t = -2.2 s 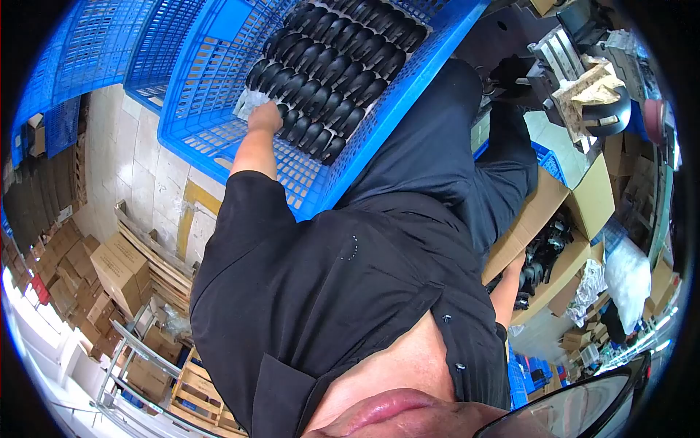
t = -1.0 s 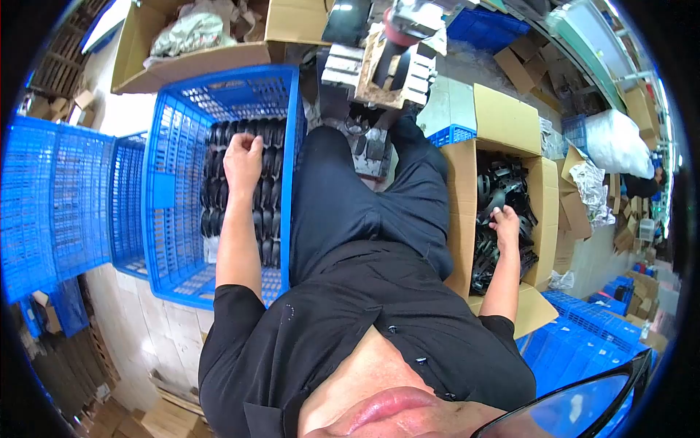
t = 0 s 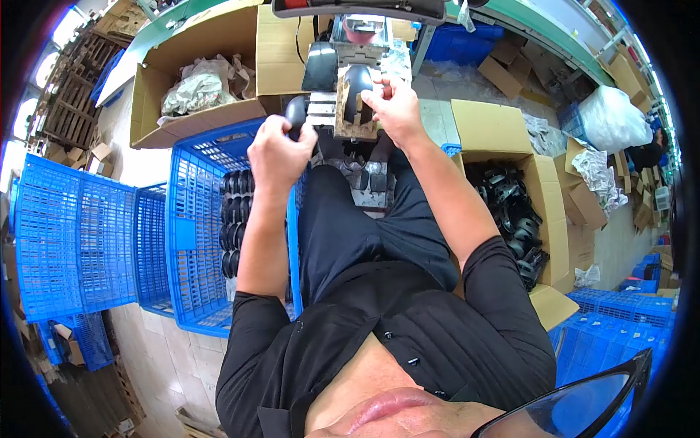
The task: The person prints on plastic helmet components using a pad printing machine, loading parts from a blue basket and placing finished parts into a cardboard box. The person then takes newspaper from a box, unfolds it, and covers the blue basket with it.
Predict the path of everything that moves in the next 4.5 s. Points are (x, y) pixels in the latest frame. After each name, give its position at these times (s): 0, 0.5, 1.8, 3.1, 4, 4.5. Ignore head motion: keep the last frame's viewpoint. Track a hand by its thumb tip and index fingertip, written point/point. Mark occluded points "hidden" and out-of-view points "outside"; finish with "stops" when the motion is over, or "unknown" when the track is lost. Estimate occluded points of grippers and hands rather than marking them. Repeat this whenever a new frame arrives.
black curved plastic helmet part: (295, 114) (225, 241) (242, 290) hidden hidden hidden
black curved plastic helmet part: (359, 90) (358, 98) (358, 98) (358, 89) (244, 186) (224, 283)
black curved plastic helmet part: hidden hidden hidden (453, 133) (359, 95) (359, 95)
left hand: (306, 126)/(288, 131) (235, 246)/(226, 253) (256, 276)/(254, 278) (372, 108)/(346, 90) (252, 190)/(240, 193) (227, 288)/(223, 287)
right hand: (363, 95)/(371, 82) (461, 157)/(469, 147) (494, 222)/(498, 211) (458, 151)/(459, 146) (396, 114)/(403, 98) (477, 240)/(479, 235)

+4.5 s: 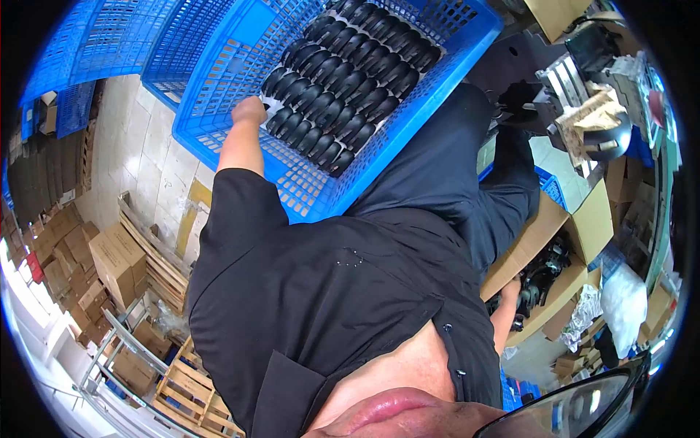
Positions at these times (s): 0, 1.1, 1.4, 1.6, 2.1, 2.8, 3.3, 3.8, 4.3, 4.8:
black curved plastic helmet part: (610, 140) (610, 140) (610, 140) (610, 140) (610, 140) (610, 140) (631, 131) (371, 36) (257, 101) (261, 103)
black curved plastic helmet part: hidden hidden hidden hidden (563, 284) (605, 230) (625, 186) (610, 138) stops
left hand: (260, 111)/(256, 106) (282, 112)/(278, 107) (327, 98)/(324, 94) (360, 83)/(356, 81) (545, 173)/(550, 160) (591, 250)/(586, 228) (638, 180)/(633, 154) (390, 54)/(367, 39) (254, 106)/(251, 102) (254, 100)/(254, 100)
right hand: (505, 269)/(508, 265) (520, 271)/(522, 270) (538, 269)/(536, 267) (537, 277)/(537, 273) (569, 289)/(572, 282) (599, 246)/(607, 227) (625, 202)/(629, 186) (609, 186)/(618, 175) (541, 251)/(544, 250) (534, 263)/(537, 262)

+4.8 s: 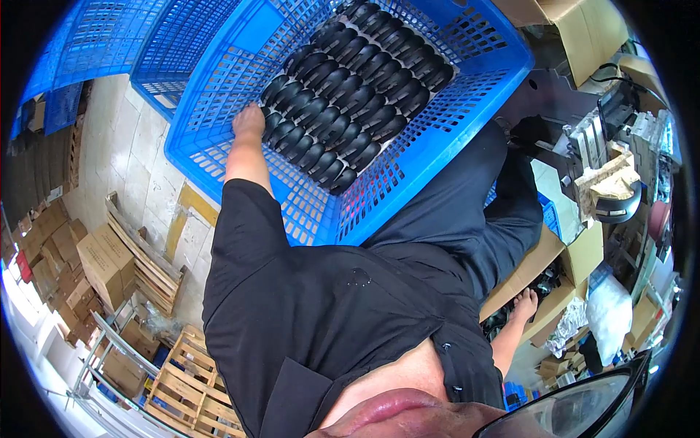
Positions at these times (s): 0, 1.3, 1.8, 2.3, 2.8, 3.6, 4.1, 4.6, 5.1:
left hand: (253, 111)/(253, 110) (452, 11)/(436, 4) (510, 16)/(493, 9) unknown

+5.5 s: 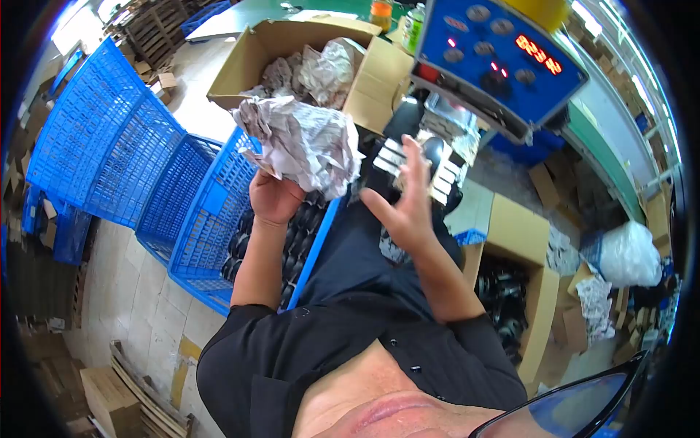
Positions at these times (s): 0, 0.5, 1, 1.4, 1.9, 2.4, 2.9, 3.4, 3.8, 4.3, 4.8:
newspaper sheet with car picture: (301, 142) (381, 219) (406, 254) (423, 240) (426, 246) (398, 256) (400, 265) (400, 256) (388, 252) stops
left hand: (264, 164)/(283, 138) (285, 207)/(304, 186) (332, 228)/(319, 182) (372, 238)/(328, 179) (358, 240)/(352, 204) (310, 242)/(317, 234) (344, 235)/(344, 193) (327, 213)/(335, 215) (308, 219)/(314, 216) (302, 210)/(307, 219) (318, 206)/(324, 203)
right hand: (366, 195)/(407, 140) (442, 224)/(444, 205) (468, 234)/(456, 230) (476, 229)/(465, 224) (482, 234)/(472, 227) (479, 254)/(468, 255) (469, 252)/(462, 253) (472, 250)/(468, 254) (461, 244)/(456, 246) (448, 268)/(450, 257) (452, 264)/(452, 254)

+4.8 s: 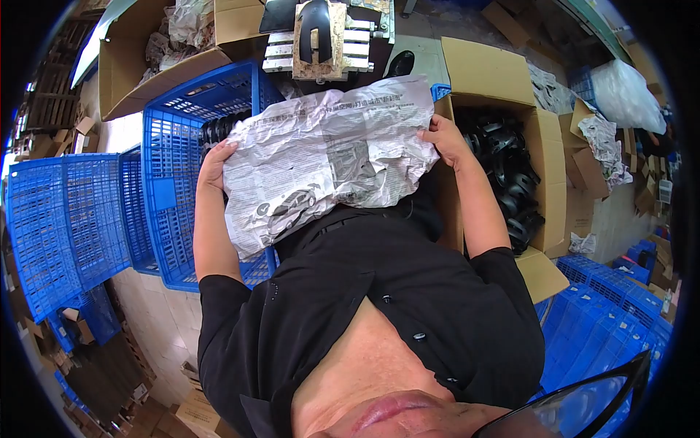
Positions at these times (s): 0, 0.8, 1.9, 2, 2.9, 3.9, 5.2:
left hand: (236, 144)/(243, 136) (252, 186)/(247, 185) (241, 204)/(242, 199) (235, 201)/(236, 197) (234, 118)/(232, 127) (219, 133)/(218, 131) (219, 145)/(223, 151)
right hand: (418, 133)/(414, 121) (428, 121)/(415, 116) (425, 171)/(423, 164) (429, 164)/(427, 158) (393, 113)/(409, 96) (414, 111)/(416, 111) (413, 116)/(418, 116)

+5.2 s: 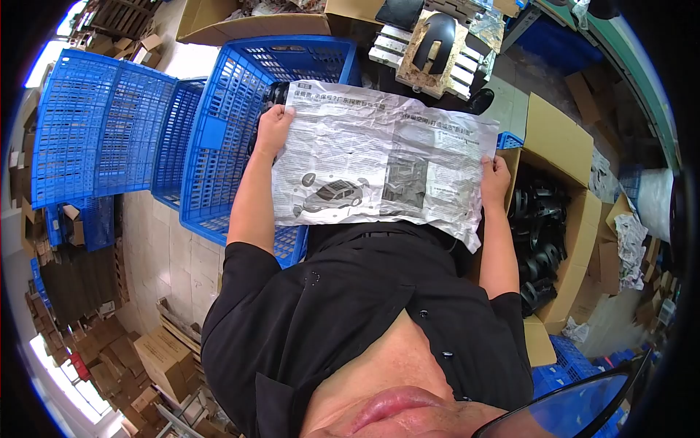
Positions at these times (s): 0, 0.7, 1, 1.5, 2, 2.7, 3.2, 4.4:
newspaper sheet with car picture: (385, 159) (381, 157) (381, 156) (382, 151) (383, 154) (381, 153) (376, 149) (283, 132)
left hand: (294, 108)/(295, 115) (289, 145)/(288, 148) (285, 149)/(283, 153) (284, 163)/(284, 168) (287, 175)/(288, 175) (283, 168)/(277, 176) (292, 130)/(296, 130) (246, 178)/(246, 183)
right hand: (483, 155)/(487, 157) (478, 178)/(476, 176) (486, 174)/(482, 174) (473, 198)/(472, 197) (471, 206)/(470, 202) (472, 199)/(471, 195) (474, 192)/(471, 190) (463, 188)/(468, 183)

